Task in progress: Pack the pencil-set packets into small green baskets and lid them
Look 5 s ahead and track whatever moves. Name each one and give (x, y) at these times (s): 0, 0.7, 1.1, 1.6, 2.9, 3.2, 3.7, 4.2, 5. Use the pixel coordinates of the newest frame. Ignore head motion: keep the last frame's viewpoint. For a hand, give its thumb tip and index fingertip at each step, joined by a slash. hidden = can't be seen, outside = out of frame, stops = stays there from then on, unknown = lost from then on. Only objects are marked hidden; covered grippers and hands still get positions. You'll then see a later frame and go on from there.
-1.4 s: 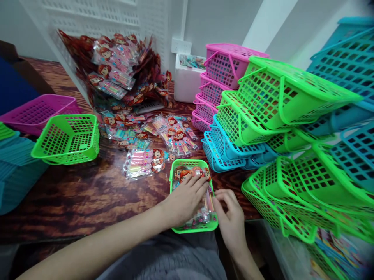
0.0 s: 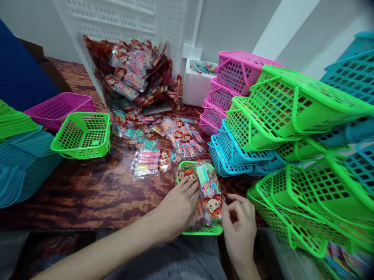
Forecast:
small green basket filled with packets: (199, 198) (199, 197) (200, 196) (201, 201) (211, 185) stops
mint pencil-set packet: (209, 191) (207, 195) (205, 199) hidden hidden hidden hidden hidden hidden
pink pencil-set packet: hidden hidden (215, 184) (209, 195) (217, 179) stops
bunch of pink and yellow pencil-set packets: (152, 162) (152, 162) (152, 162) (152, 162) (152, 162) (152, 173) (146, 204) (144, 207) (147, 210)
left hand: (199, 204)/(201, 195) (204, 200)/(204, 182) (203, 200)/(201, 181) (194, 207)/(196, 190) (154, 162)/(152, 149) (153, 180)/(153, 167) (144, 214)/(143, 202) (122, 195)/(129, 186) (138, 200)/(138, 192)
right hand: (224, 202)/(225, 215) (214, 191)/(213, 190) (221, 184)/(220, 179) (201, 210)/(199, 193) (189, 198)/(178, 187) (155, 174)/(152, 164) (153, 201)/(150, 198) (157, 188)/(157, 190) (155, 200)/(152, 199)

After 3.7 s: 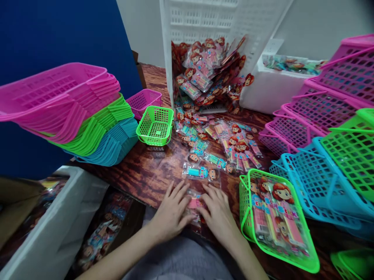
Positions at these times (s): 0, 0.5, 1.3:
left hand: (193, 214)/(192, 201) (177, 188)/(184, 181) (187, 196)/(189, 189)
right hand: (201, 205)/(199, 199) (209, 194)/(210, 197) (205, 205)/(202, 203)

